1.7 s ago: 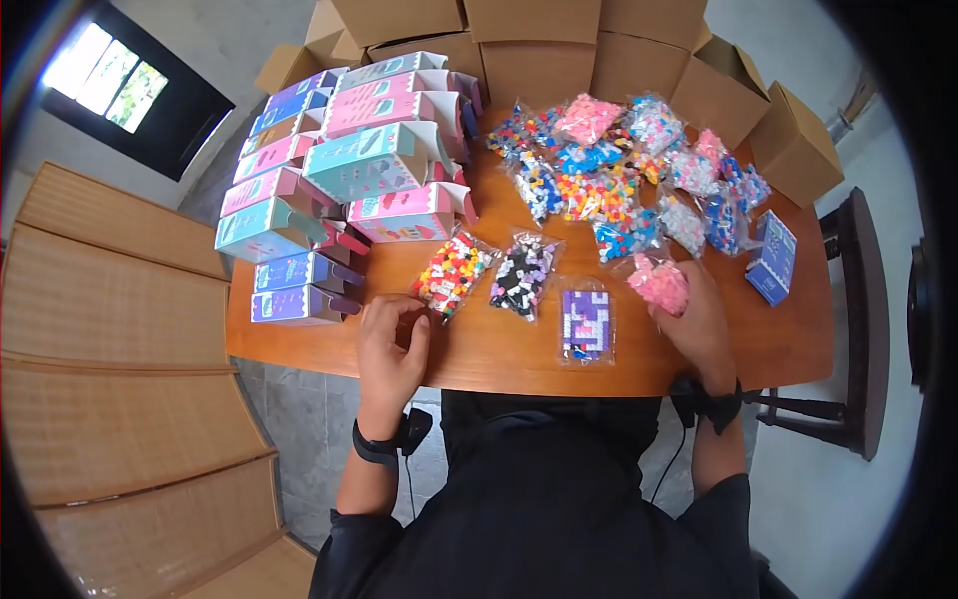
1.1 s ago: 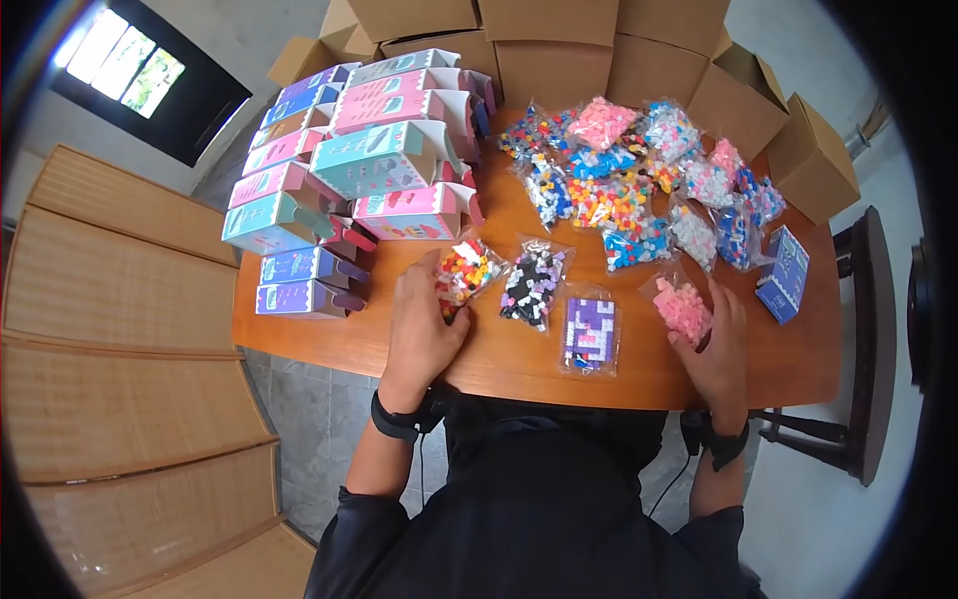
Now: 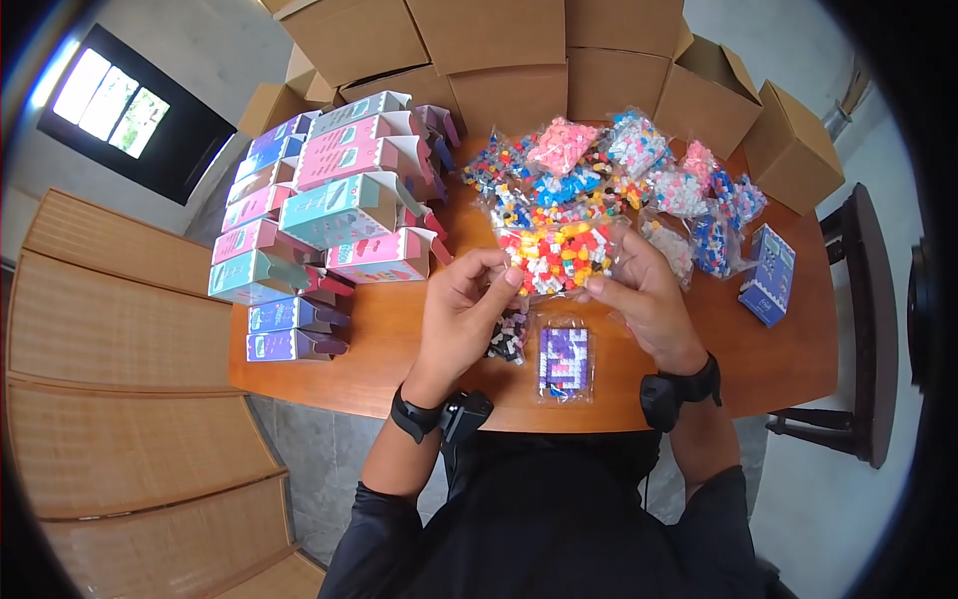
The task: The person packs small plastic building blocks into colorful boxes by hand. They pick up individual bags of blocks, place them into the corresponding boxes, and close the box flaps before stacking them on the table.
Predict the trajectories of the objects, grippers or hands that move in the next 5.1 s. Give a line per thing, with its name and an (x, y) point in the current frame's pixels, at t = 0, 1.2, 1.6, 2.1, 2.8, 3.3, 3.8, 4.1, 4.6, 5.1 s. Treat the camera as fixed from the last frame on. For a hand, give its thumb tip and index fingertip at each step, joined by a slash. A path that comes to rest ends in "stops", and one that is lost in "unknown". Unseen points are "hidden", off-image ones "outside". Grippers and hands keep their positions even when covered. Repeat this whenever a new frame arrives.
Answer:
bag of red, yellow and white blocks: (557, 258) (569, 274) (570, 274) (579, 266) (569, 273) (564, 282) (559, 287) (565, 284) (573, 270) (584, 249)
purple box: (289, 346) (289, 346) (289, 346) (289, 346) (289, 346) (289, 346) (294, 344) (304, 362) (377, 371) (387, 347)
left hand: (519, 270)/(519, 263) (532, 261)/(533, 261) (537, 268)/(539, 256) (564, 289)/(557, 245) (555, 283)/(556, 255) (440, 304)/(423, 273) (305, 377)/(268, 337) (288, 386)/(270, 358) (371, 405)/(348, 354) (356, 369)/(356, 320)
right hand: (594, 273)/(585, 230) (616, 271)/(614, 261) (617, 262)/(616, 261) (601, 284)/(603, 245) (601, 286)/(589, 252) (585, 299)/(586, 265) (578, 302)/(576, 269) (582, 299)/(580, 263) (591, 285)/(590, 252) (610, 264)/(605, 237)

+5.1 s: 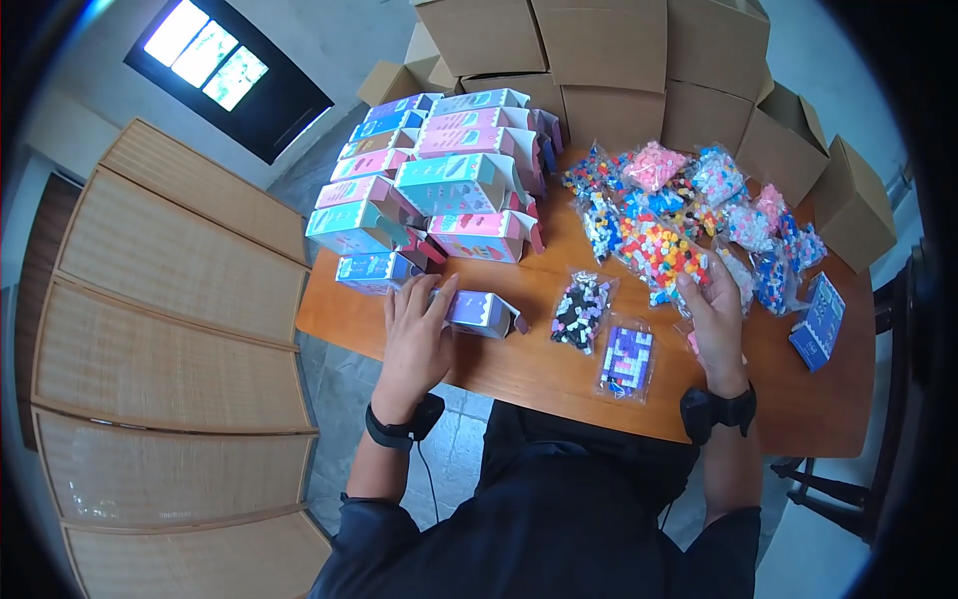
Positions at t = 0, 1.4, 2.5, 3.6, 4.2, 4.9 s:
bag of red, yellow and white blocks: (663, 256) (645, 285) (681, 268) (667, 285) hidden hidden
purple box: (472, 313) (378, 299) stops
pink box with duck picture: (479, 237) (490, 248) (599, 267) (607, 273) (636, 274) (629, 261)
left hand: (441, 324)/(454, 278) (479, 271)/(481, 229) (607, 265)/(604, 224) (617, 289)/(626, 236) (652, 294)/(668, 243) (636, 273)/(633, 220)
right hand: (683, 271)/(682, 249) (663, 298)/(660, 265) (698, 281)/(695, 257) (679, 294)/(683, 270) (675, 305)/(672, 277) (700, 279)/(711, 256)

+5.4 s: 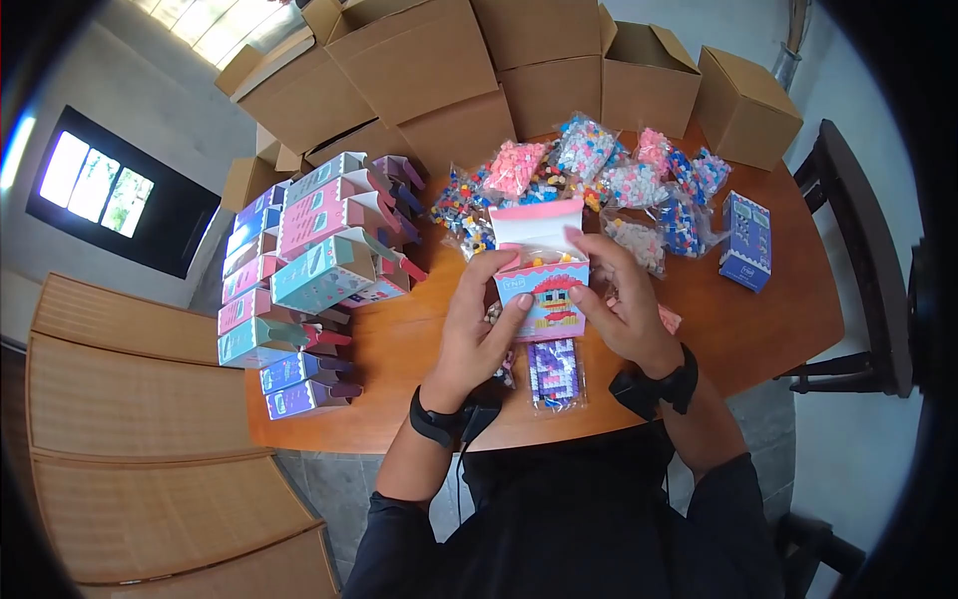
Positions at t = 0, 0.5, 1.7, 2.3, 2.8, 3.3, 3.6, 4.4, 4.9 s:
pink box with duck picture: (542, 295) (538, 309) (552, 318) (538, 325) (541, 320) (543, 320) (525, 344) (494, 330) (372, 344)
left hand: (525, 301)/(507, 253) (517, 293)/(499, 254) (538, 315)/(544, 281) (520, 300)/(514, 279) (520, 304)/(522, 275) (522, 296)/(527, 272) (517, 318)/(519, 285) (309, 430)/(269, 404) (308, 433)/(261, 411)
right hand: (571, 292)/(579, 244) (569, 305)/(566, 273) (587, 270)/(574, 262) (568, 310)/(549, 283) (565, 318)/(548, 276) (572, 307)/(558, 274) (572, 322)/(585, 315) (541, 313)/(556, 323) (396, 340)/(409, 351)

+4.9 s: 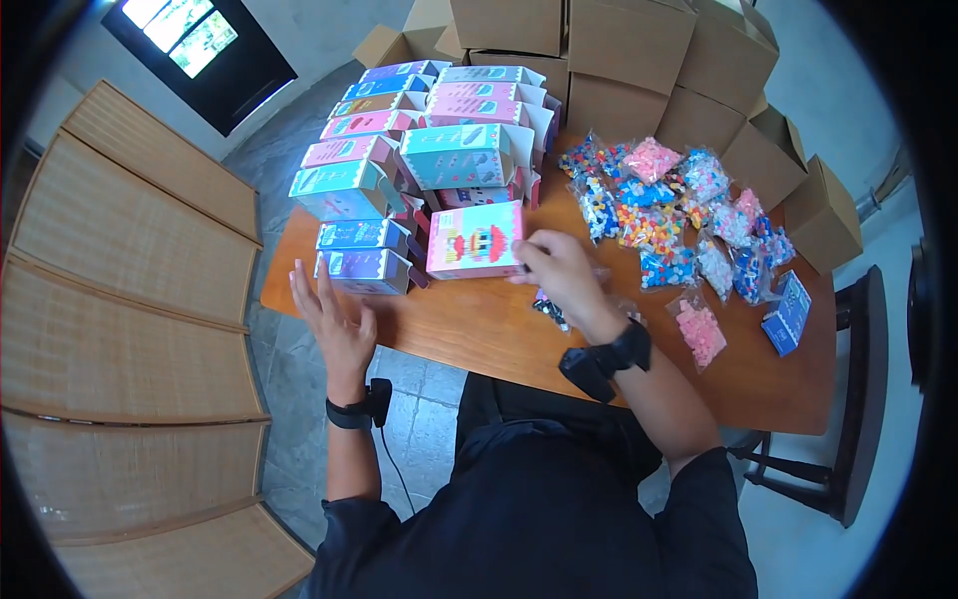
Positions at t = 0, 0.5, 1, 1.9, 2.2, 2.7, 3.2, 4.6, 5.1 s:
teal box: (461, 157) (461, 157) (461, 156) (602, 218) (607, 219) (614, 239) (601, 221) (619, 258) (621, 259)
bag of blue and white blocks: (668, 267) (668, 267) (668, 267) (668, 267) (659, 272) (659, 270) (707, 235) (668, 295) (679, 268)
left hand: (358, 305)/(326, 259) (365, 305)/(329, 271) (408, 319)/(401, 297) (615, 253)/(615, 164) (615, 246)/(630, 169) (627, 275)/(627, 185) (619, 260)/(601, 175) (615, 284)/(641, 207) (621, 291)/(642, 212)
right hand: (515, 245)/(517, 261) (538, 259)/(546, 250) (526, 169)/(542, 160) (716, 234)/(706, 236) (686, 287)/(680, 272) (680, 281)/(676, 241) (723, 243)/(718, 227) (689, 288)/(680, 276) (706, 259)/(702, 244)

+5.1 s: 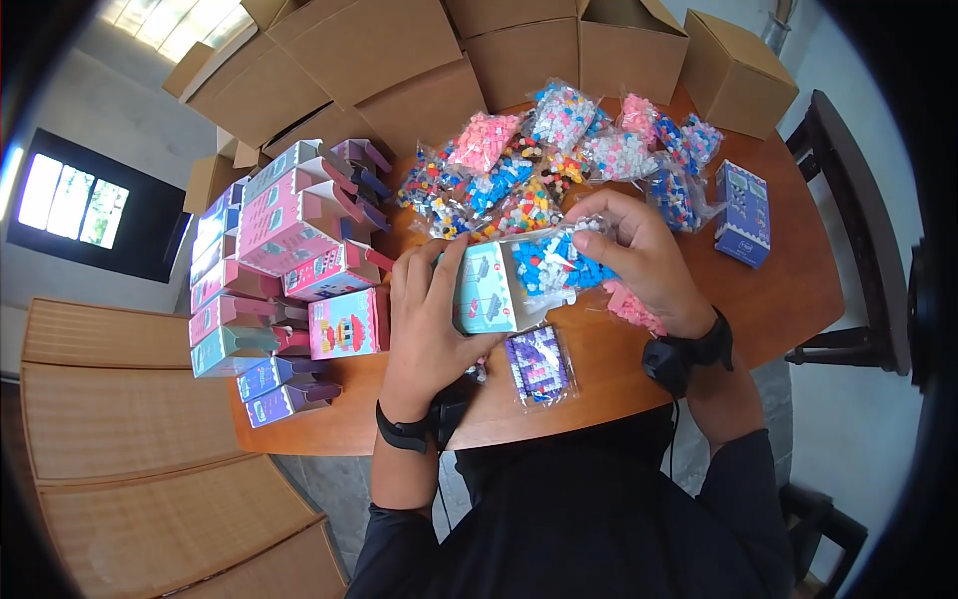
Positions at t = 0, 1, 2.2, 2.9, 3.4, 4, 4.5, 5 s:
left hand: (497, 329)/(465, 238) (496, 320)/(444, 238) (513, 335)/(489, 246) (502, 326)/(460, 238) (511, 334)/(463, 242) (521, 342)/(466, 244) (523, 345)/(464, 242) (525, 354)/(465, 245)
right hand: (576, 246)/(567, 223) (552, 309)/(525, 272) (557, 307)/(534, 279) (589, 233)/(587, 205) (552, 293)/(555, 281) (558, 279)/(552, 275) (545, 309)/(549, 302) (539, 323)/(551, 312)

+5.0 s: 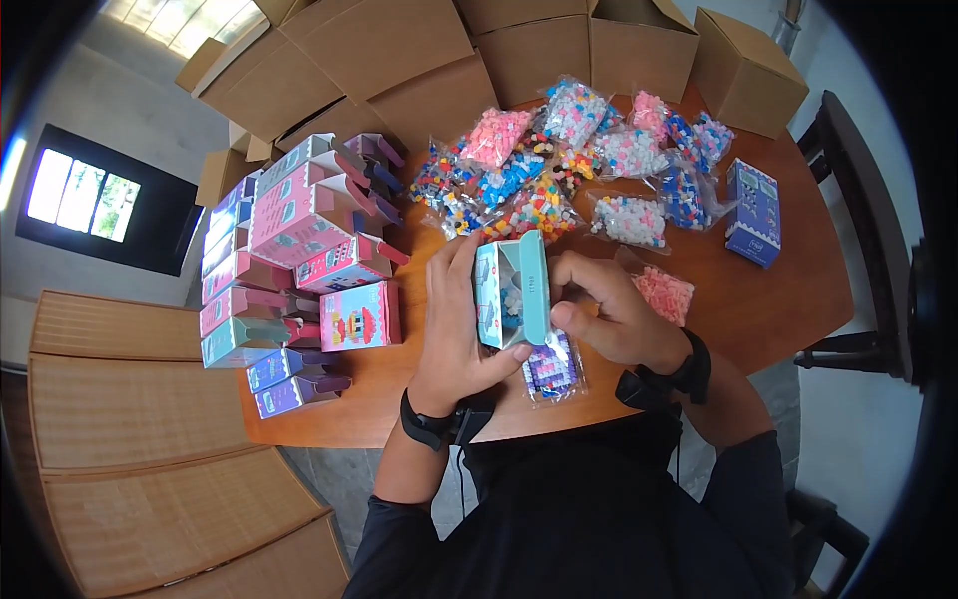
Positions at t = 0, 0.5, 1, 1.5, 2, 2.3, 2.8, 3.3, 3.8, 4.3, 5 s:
teal box: (509, 292) (520, 299) (517, 298) (518, 299) (525, 292) (515, 286) (518, 256) (537, 278) (501, 261) (574, 173) (335, 301)
left hand: (534, 348)/(476, 238) (545, 350)/(499, 238) (542, 348)/(492, 239) (551, 361)/(490, 238) (527, 332)/(482, 230) (519, 322)/(475, 228) (500, 306)/(428, 219) (519, 341)/(502, 272) (477, 307)/(431, 242) (497, 303)/(472, 258) (492, 299)/(489, 281)
right hand: (548, 317)/(560, 306) (547, 303)/(568, 302) (543, 299)/(569, 302) (544, 308)/(566, 307) (563, 279)/(566, 266) (565, 278)/(541, 248) (578, 291)/(545, 219) (578, 280)/(550, 241) (558, 285)/(536, 240) (620, 198)/(595, 193) (344, 304)/(368, 288)

